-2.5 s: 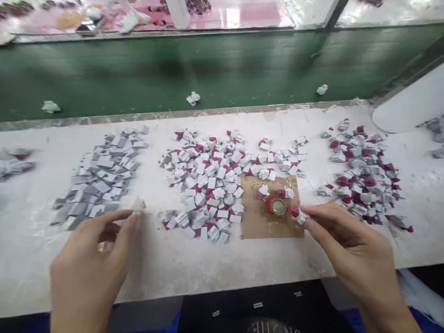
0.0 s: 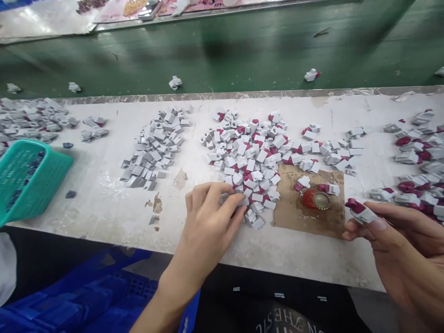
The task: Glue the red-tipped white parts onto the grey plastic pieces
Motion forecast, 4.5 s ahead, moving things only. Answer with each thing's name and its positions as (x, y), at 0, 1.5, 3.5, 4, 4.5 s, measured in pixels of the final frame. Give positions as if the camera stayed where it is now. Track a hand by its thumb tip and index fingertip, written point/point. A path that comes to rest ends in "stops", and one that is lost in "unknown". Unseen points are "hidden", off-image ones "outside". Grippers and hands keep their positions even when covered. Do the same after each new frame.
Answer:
grey plastic piece: (226, 198) hidden hidden (131, 176) (157, 173)
left hand: (236, 202)/(243, 200) (241, 172)/(251, 162) (331, 137)/(346, 153) (155, 170)/(159, 165) (173, 175)/(160, 180)

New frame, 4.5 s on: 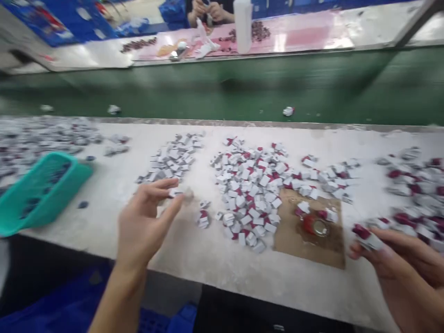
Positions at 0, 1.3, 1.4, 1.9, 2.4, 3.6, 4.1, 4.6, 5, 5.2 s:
red-tipped white part: hidden (345, 224) (330, 198) (230, 103) (210, 115) stops
grey plastic piece: (176, 192) (328, 216) (317, 192) (227, 103) (205, 116) stops
red-tipped white part: (288, 112) (288, 112) (288, 112) (288, 112) (305, 151) (351, 237) (338, 231) (339, 230) (386, 230) (376, 231)
grey plastic piece: hidden hidden hidden hidden hidden (153, 199) (191, 202) (243, 206) (329, 216) (336, 221)
left hand: (186, 193)/(175, 197) (332, 222)/(345, 220) (312, 188)/(316, 186) (244, 95)/(233, 107) (314, 141)/(305, 137) (165, 203)/(153, 202) unknown

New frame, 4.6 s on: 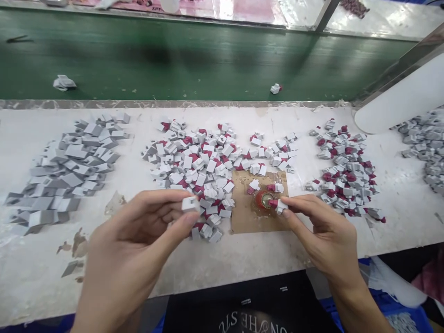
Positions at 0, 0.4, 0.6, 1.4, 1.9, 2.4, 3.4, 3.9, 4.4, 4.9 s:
red-tipped white part: (278, 205) (307, 198) (299, 201) (194, 122) (226, 86) (62, 77) stops
grey plastic piece: (190, 204) (266, 195) (272, 197) (188, 127) (221, 89) (53, 81) stops
red-tipped white part: (276, 89) (276, 89) (276, 89) (276, 89) (252, 72) (311, 94) (296, 190) (292, 214) (274, 217) (274, 213)
grey plastic piece: hidden hidden hidden hidden hidden hidden (13, 235) (103, 232) (94, 236) (100, 232)
left hand: (197, 208)/(188, 197) (274, 197)/(277, 192) (280, 202)/(281, 196) (195, 129)/(197, 121) (226, 85)/(220, 84) (287, 125)/(285, 120) (43, 225)/(23, 229) (112, 231)/(108, 229) (111, 234)/(104, 229) (107, 237)/(104, 230)
right hand: (284, 210)/(278, 202) (304, 201)/(306, 188) (296, 202)/(298, 189) (253, 114)/(241, 103) (244, 80)/(243, 72) (295, 105)/(296, 117) unknown

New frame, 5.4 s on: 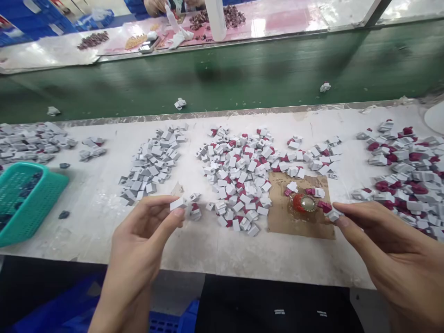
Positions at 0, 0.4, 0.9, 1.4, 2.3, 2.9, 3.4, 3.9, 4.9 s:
red-tipped white part: (330, 211) (355, 205) (341, 204) (309, 193) (253, 84) (126, 93) stops
grey plastic piece: (178, 204) (263, 197) (310, 198) (295, 190) (195, 137) (121, 97) stops
red-tipped white part: (325, 87) (325, 87) (325, 87) (325, 87) (296, 80) (324, 215) (341, 209) (327, 208) (352, 204)
grey plastic piece: hidden hidden hidden hidden hidden hidden (159, 178) (164, 175) (237, 184)
left hand: (186, 206)/(177, 203) (274, 199)/(274, 196) (328, 203)/(324, 198) (320, 194)/(318, 188) (259, 98)/(256, 82) (269, 202)/(273, 194) (168, 176)/(162, 174) (172, 176)/(166, 175) unknown
right hand: (337, 215)/(335, 207) (348, 209)/(354, 194) (342, 209)/(343, 194) (319, 195)/(308, 187) (288, 77)/(288, 78) (335, 222)/(327, 211) (345, 217)/(340, 208) (329, 214)/(322, 207) (353, 207)/(351, 195)

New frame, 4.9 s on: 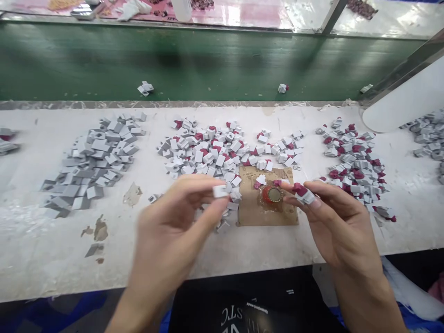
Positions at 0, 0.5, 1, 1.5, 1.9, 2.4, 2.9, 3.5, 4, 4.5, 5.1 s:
red-tipped white part: (304, 193) (300, 191) (240, 139) (234, 84) (181, 77) stops
grey plastic piece: (189, 181) (284, 187) (228, 138) (200, 107) (175, 80) stops
red-tipped white part: (282, 89) (282, 89) (282, 89) (249, 78) (288, 67) (291, 195) (299, 199) (286, 196) (290, 193) (313, 185) (309, 191)
grey plastic piece: hidden hidden hidden hidden hidden hidden (100, 184) hidden hidden (239, 184) (288, 188)
right hand: (308, 196)/(307, 185) (296, 195)/(292, 186) (261, 119)/(253, 109) (243, 78)/(244, 78) (287, 85)/(285, 85) (296, 206)/(290, 190) (301, 207)/(299, 196) (290, 205)/(281, 197) (290, 203)/(282, 197) (310, 191)/(308, 182) (302, 197)/(298, 189)

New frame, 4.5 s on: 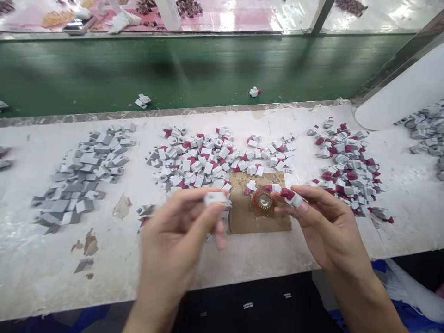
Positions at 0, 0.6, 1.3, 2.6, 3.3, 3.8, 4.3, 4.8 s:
red-tipped white part: (292, 197) (286, 204) (222, 191) (185, 87) stops
grey plastic piece: (216, 199) (267, 201) (208, 192) (179, 91) stops
red-tipped white part: (255, 92) (255, 92) (255, 92) (299, 211) (287, 210) (272, 210) (288, 203) (293, 207)
left hand: (234, 201)/(235, 196) (286, 212)/(276, 201) (230, 196)/(224, 186) (90, 169)/(76, 170) (112, 175)/(100, 180) unknown
right hand: (296, 199)/(293, 190) (288, 206)/(284, 198) (239, 166)/(227, 160) (297, 214)/(301, 211) (292, 213)/(290, 204) (278, 212)/(273, 206) (288, 204)/(287, 193) (296, 205)/(292, 192)

